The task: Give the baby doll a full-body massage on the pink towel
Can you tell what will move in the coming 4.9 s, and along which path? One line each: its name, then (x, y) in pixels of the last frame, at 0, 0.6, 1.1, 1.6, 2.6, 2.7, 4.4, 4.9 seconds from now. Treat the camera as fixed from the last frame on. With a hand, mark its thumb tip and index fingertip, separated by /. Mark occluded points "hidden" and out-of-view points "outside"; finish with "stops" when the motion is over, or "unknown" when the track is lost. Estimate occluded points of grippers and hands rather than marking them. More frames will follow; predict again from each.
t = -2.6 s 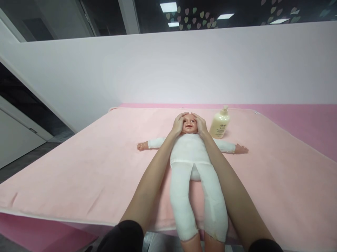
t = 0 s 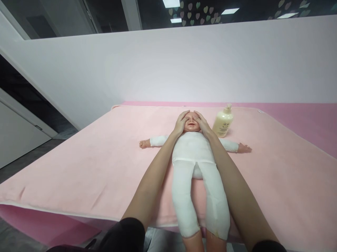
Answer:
left hand: (188, 117)/(190, 111) (194, 126)/(187, 112) (194, 128)/(186, 113) (189, 121)/(186, 114) (193, 124)/(188, 113) (194, 125)/(188, 114) unknown
right hand: (193, 116)/(193, 111) (195, 127)/(200, 113) (196, 126)/(200, 114) (201, 123)/(199, 118) (196, 124)/(199, 115) (195, 125)/(200, 115) (225, 102)/(217, 107) (226, 90)/(214, 89)

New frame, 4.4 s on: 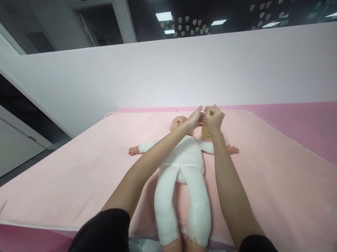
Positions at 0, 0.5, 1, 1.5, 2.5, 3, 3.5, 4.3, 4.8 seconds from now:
right hand: (207, 106)/(202, 111) (198, 97)/(191, 96) (178, 149)/(174, 148) (177, 149)/(176, 141) (190, 144)/(188, 146) (174, 153)/(173, 149) (188, 142)/(191, 138) (191, 144)/(190, 141) (174, 156)/(171, 155)

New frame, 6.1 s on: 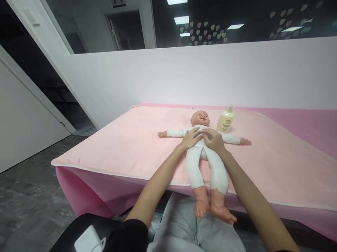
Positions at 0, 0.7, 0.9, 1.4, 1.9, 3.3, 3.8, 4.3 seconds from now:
left hand: (202, 136)/(204, 131) (196, 132)/(197, 128) (198, 134)/(199, 134) (206, 138)/(209, 139) (198, 133)/(199, 127) (172, 128)/(168, 128) (158, 125)/(159, 124) (185, 129)/(177, 118)
right hand: (204, 135)/(201, 133) (204, 133)/(205, 128) (211, 132)/(209, 129) (213, 135)/(207, 133) (199, 134)/(196, 131) (234, 134)/(235, 136) (247, 135)/(249, 134) unknown

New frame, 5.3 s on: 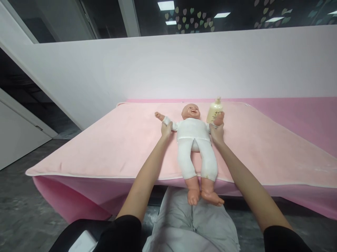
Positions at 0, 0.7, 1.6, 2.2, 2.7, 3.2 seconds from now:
left hand: (171, 122)/(169, 121) (179, 127)/(167, 118) (178, 129)/(183, 120) (174, 122)/(166, 118) (170, 123)/(156, 116) (180, 127)/(185, 118)
right hand: (211, 124)/(219, 118) (215, 125)/(229, 122) (210, 130)/(204, 121) unknown

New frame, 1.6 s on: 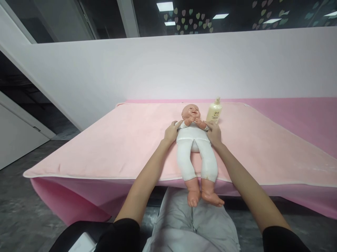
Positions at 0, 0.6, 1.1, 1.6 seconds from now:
left hand: (177, 130)/(183, 121) (173, 122)/(166, 118) (169, 124)/(156, 116) (180, 127)/(184, 118)

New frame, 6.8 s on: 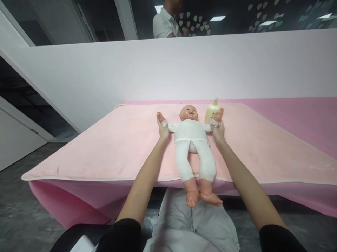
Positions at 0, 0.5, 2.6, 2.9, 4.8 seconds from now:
right hand: (211, 126)/(215, 118) (208, 128)/(206, 120) (216, 126)/(219, 123) (217, 127)/(221, 123) (217, 128)/(219, 125)

